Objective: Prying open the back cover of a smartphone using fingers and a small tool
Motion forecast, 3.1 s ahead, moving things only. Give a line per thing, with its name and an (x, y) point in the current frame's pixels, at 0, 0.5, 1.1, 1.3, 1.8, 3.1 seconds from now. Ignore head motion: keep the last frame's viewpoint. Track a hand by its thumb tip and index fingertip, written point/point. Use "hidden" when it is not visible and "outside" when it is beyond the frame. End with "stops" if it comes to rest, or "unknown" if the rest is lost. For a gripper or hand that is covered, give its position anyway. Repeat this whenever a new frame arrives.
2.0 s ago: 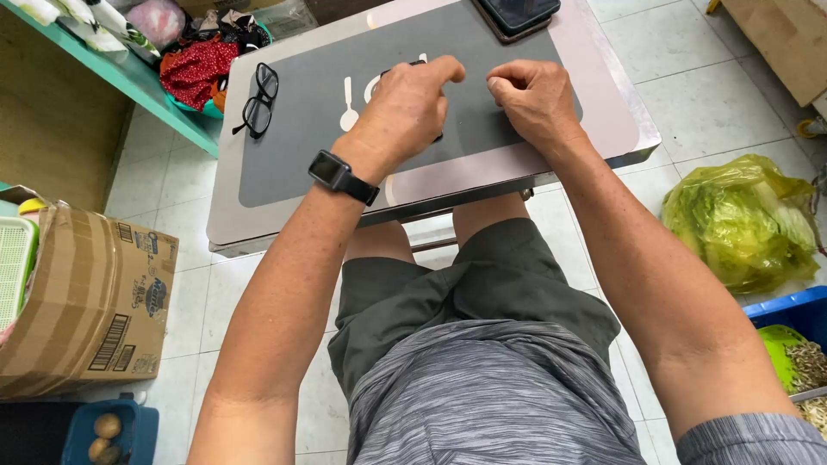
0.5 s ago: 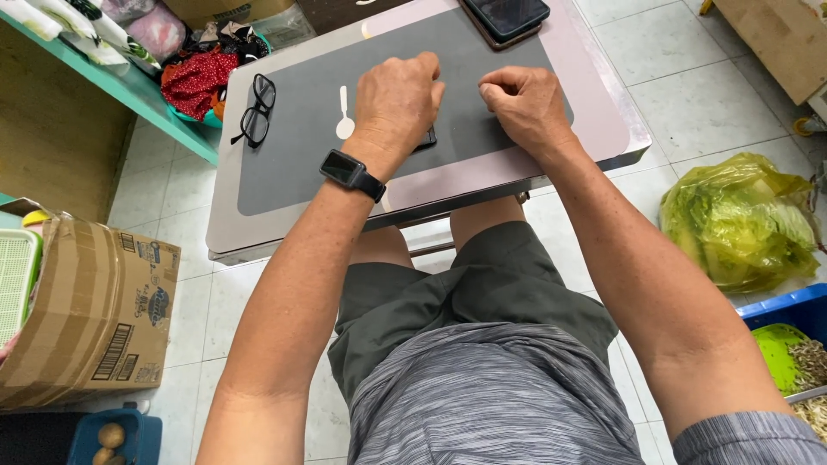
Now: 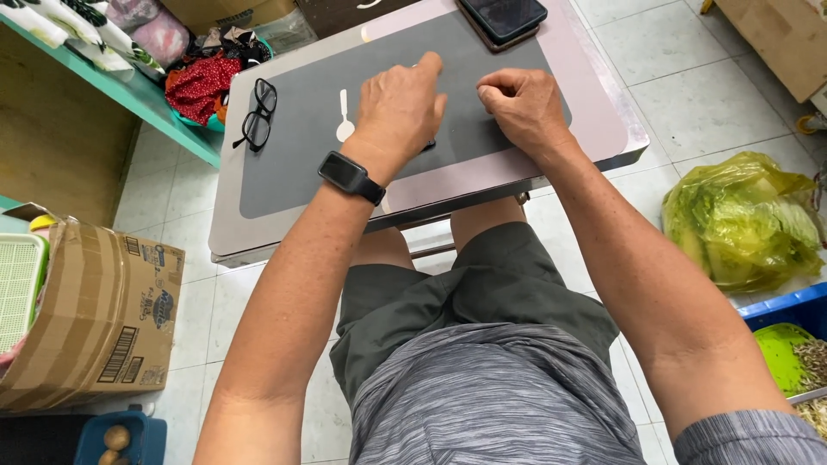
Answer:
left hand: (437, 99)/(424, 86) (447, 100)/(438, 74) (402, 94)/(414, 76) (407, 104)/(429, 79) (422, 80)/(419, 84) (388, 103)/(418, 92)

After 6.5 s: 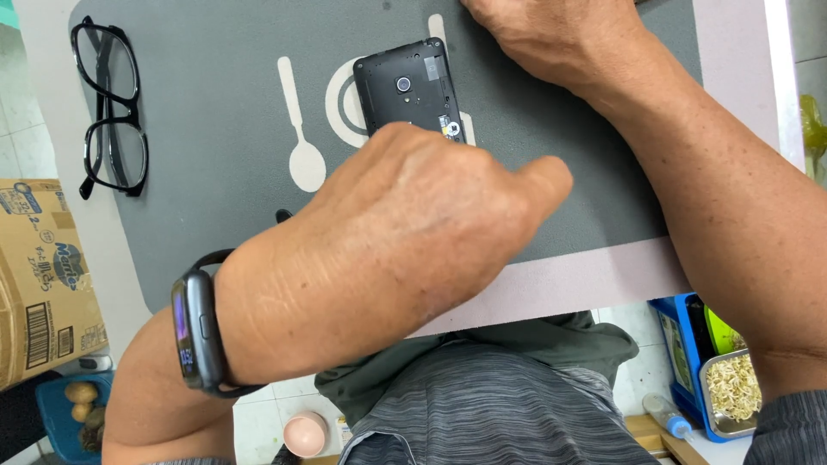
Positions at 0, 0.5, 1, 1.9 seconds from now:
left hand: (427, 213)/(486, 212) (437, 209)/(496, 216) (424, 225)/(497, 240) (459, 252)/(540, 205)

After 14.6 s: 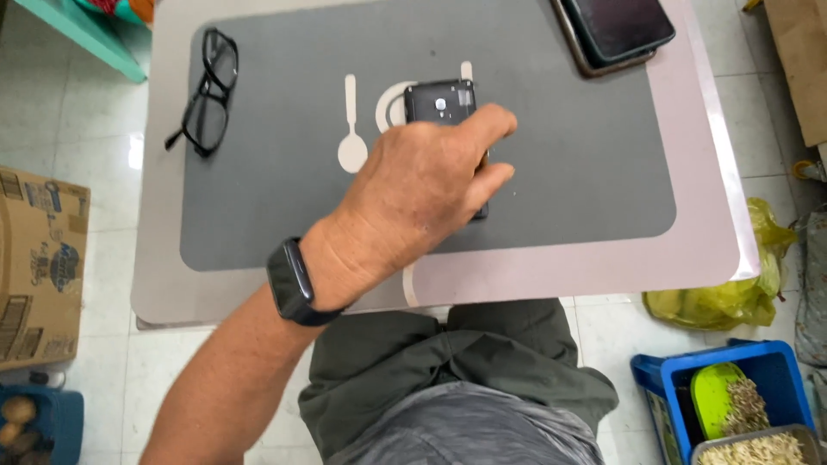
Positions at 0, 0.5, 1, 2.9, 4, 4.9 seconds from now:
left hand: (496, 171)/(493, 142) (492, 176)/(511, 146) (478, 196)/(501, 180) (480, 185)/(536, 158) (470, 208)/(471, 220) (387, 62)/(381, 76)

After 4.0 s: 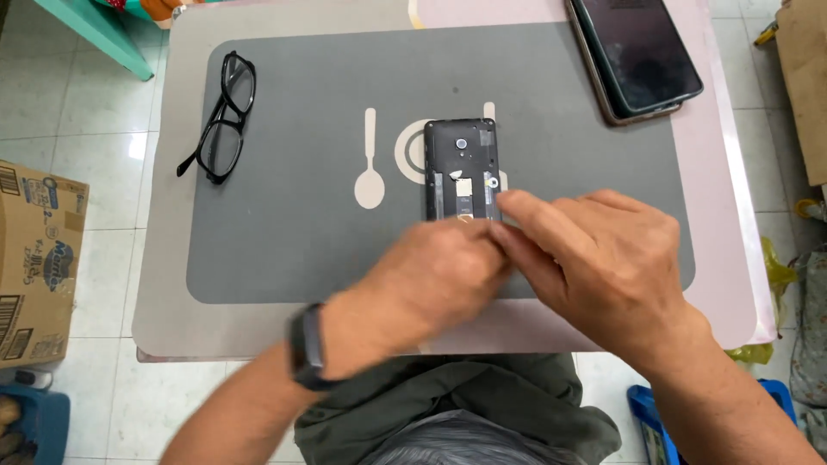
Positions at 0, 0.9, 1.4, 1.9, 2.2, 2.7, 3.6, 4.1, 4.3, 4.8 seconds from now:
small brown-handled pry tool: hidden hidden (486, 249) (514, 219) (536, 195) (450, 78) (448, 77) (445, 77) (428, 82) (438, 74)
left hand: (489, 259)/(489, 271) (410, 100)/(403, 114) (419, 105)/(408, 114) (403, 103)/(414, 113) (398, 109)/(428, 128) (394, 113)/(427, 128) (394, 113)/(429, 128) (393, 114)/(430, 129) (394, 114)/(430, 128) (428, 145)/(432, 119)
right hand: (499, 221)/(508, 209) (489, 236)/(476, 226) (501, 254)/(479, 232) (491, 242)/(487, 224) (504, 209)/(522, 157) (441, 64)/(423, 30) (441, 79)/(421, 37) (440, 67)/(418, 38) (430, 79)/(392, 43) (450, 76)/(419, 61)

